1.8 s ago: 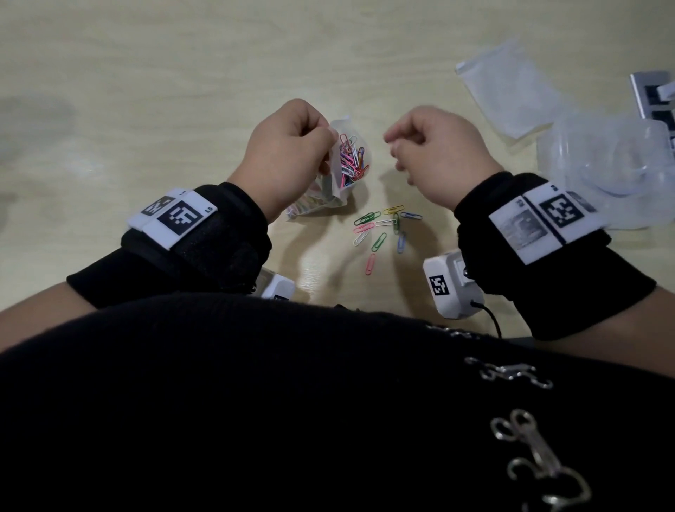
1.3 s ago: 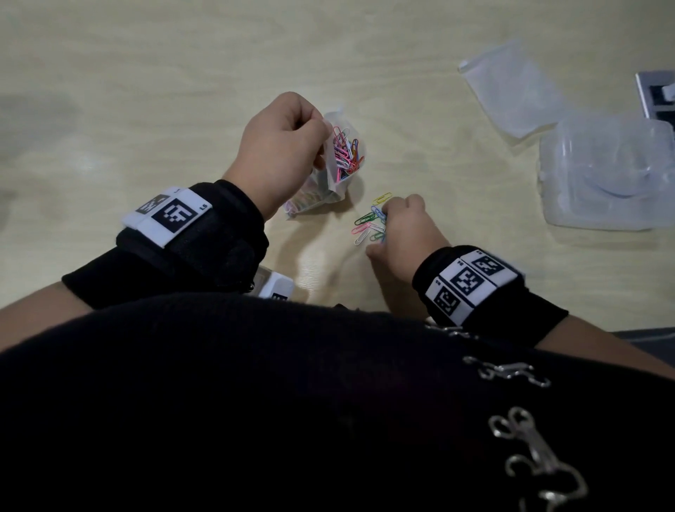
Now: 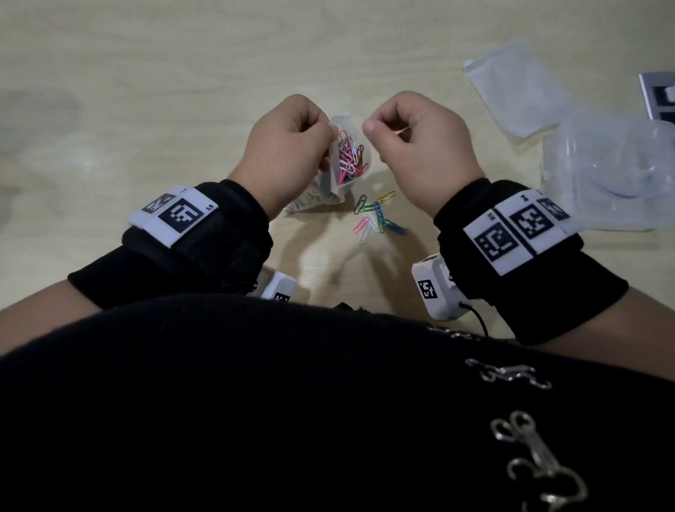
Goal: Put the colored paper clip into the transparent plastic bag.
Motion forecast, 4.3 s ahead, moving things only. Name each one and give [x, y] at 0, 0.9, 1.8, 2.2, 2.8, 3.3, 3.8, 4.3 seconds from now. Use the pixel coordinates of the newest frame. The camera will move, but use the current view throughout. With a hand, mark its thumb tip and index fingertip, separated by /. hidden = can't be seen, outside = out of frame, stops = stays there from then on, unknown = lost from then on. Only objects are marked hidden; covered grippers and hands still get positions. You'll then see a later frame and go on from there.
clear plastic bag of paper clips: [337, 171] [333, 167] [331, 167] [331, 164] [327, 161] [329, 161] [328, 173] [292, 140]
pink paper clip: [361, 225] [361, 225] [361, 225] [361, 225] [353, 225] [341, 203] stops
bunch of green and blue paper clips: hidden [370, 215] [370, 215] [370, 215] [372, 214] [373, 214] [338, 137] hidden
left hand: [327, 129]/[329, 134] [320, 125]/[322, 129] [321, 124]/[320, 128] [317, 123]/[319, 126] [314, 120]/[313, 124] [319, 121]/[319, 127] [329, 127]/[326, 131] [262, 95]/[265, 98]
right hand: [368, 122]/[372, 131] [395, 207]/[393, 204] [365, 125]/[369, 118] [383, 230]/[394, 211] [372, 237]/[365, 224] [387, 212]/[380, 209] [335, 137]/[335, 151] [402, 213]/[406, 223]

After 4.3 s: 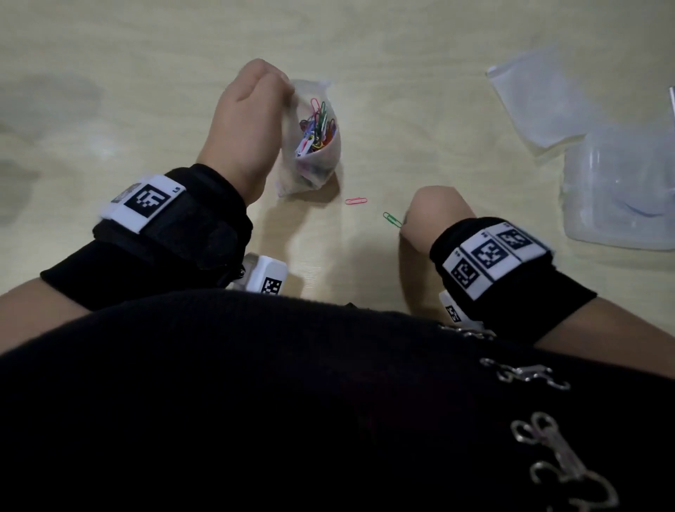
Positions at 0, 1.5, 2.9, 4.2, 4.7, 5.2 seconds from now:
clear plastic bag of paper clips: [310, 141] [314, 160] [312, 153] [446, 201] [525, 197] [528, 200]
pink paper clip: [356, 201] [356, 201] [357, 217] [475, 261] [625, 172] hidden
left hand: [284, 95]/[287, 98] [295, 120]/[295, 132] [293, 104]/[289, 119] [464, 157]/[454, 170] [545, 144]/[544, 156] [562, 149]/[567, 158]
right hand: [416, 219]/[419, 229] [417, 231]/[395, 218] [356, 211]/[376, 217] [479, 255]/[478, 254] [601, 164]/[595, 160] [579, 151]/[569, 145]

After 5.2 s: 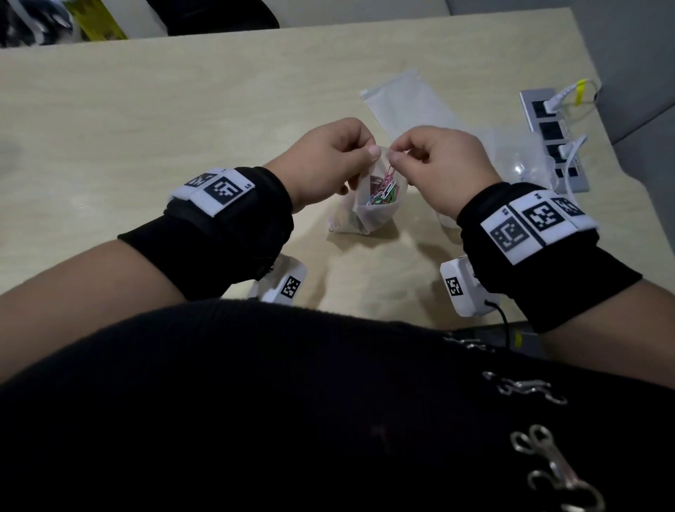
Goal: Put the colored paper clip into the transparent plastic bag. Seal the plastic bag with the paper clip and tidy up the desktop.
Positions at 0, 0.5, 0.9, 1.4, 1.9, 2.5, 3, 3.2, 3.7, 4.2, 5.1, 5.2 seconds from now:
clear plastic bag of paper clips: [372, 196] [376, 181] [364, 223] [359, 194] [358, 196] [390, 181] [361, 179] [353, 177] [371, 177] stops
empty translucent plastic bag: [408, 106] [408, 106] [408, 106] [408, 106] [408, 106] [408, 106] [408, 106] [408, 106] [409, 112] [375, 142] [430, 121] [444, 131]
clear box lid with handle: [512, 164] [512, 164] [512, 164] [512, 164] [512, 164] [512, 164] [512, 164] [512, 164] [512, 164] [512, 164] [507, 145] [520, 139]
left hand: [373, 151]/[370, 157] [351, 159]/[354, 160] [343, 207]/[343, 210] [342, 165]/[338, 165] [398, 164]/[389, 157] [361, 154]/[353, 156] [322, 119]/[319, 127] [341, 173]/[343, 145] [361, 237]/[369, 190] [391, 134]/[374, 157] [428, 103]/[416, 106] [439, 99]/[430, 105]
right hand: [390, 150]/[388, 147] [420, 160]/[429, 174] [403, 215]/[417, 228] [401, 183]/[405, 194] [390, 169]/[388, 171] [454, 160]/[448, 162] [429, 130]/[422, 129] [421, 149]/[417, 143] [423, 166]/[404, 143] [409, 218]/[389, 186] [494, 188]/[517, 159] [508, 183]/[532, 155]

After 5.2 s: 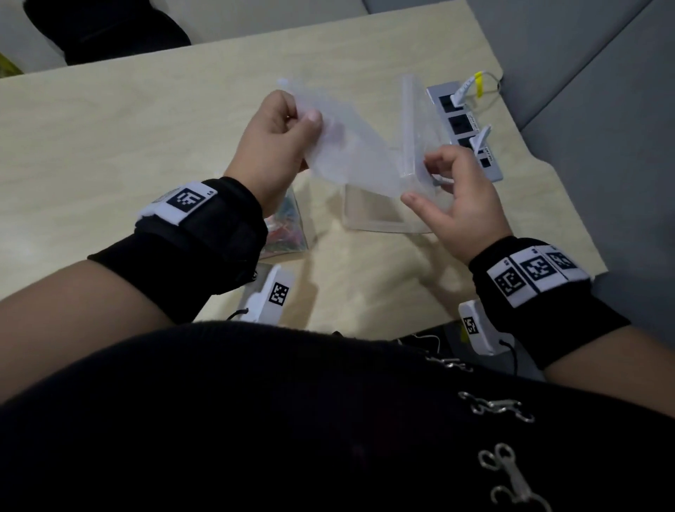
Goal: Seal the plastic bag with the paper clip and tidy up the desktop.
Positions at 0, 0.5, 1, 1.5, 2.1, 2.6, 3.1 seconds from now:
empty translucent plastic bag: [346, 143] [395, 189] [375, 177] hidden hidden hidden hidden
clear box lid with handle: [420, 143] [434, 131] [421, 147] [396, 185] [391, 178] stops
left hand: [318, 117]/[310, 125] [393, 217]/[389, 183] [404, 222]/[389, 193] [356, 185]/[328, 169] [358, 201]/[339, 198] [336, 195]/[343, 202] [353, 182]/[348, 201]
right hand: [408, 192]/[428, 159] [425, 182]/[443, 154] [402, 202]/[419, 166] [369, 239]/[372, 198] [415, 191]/[452, 155] [433, 183]/[446, 164] [430, 167]/[451, 143]

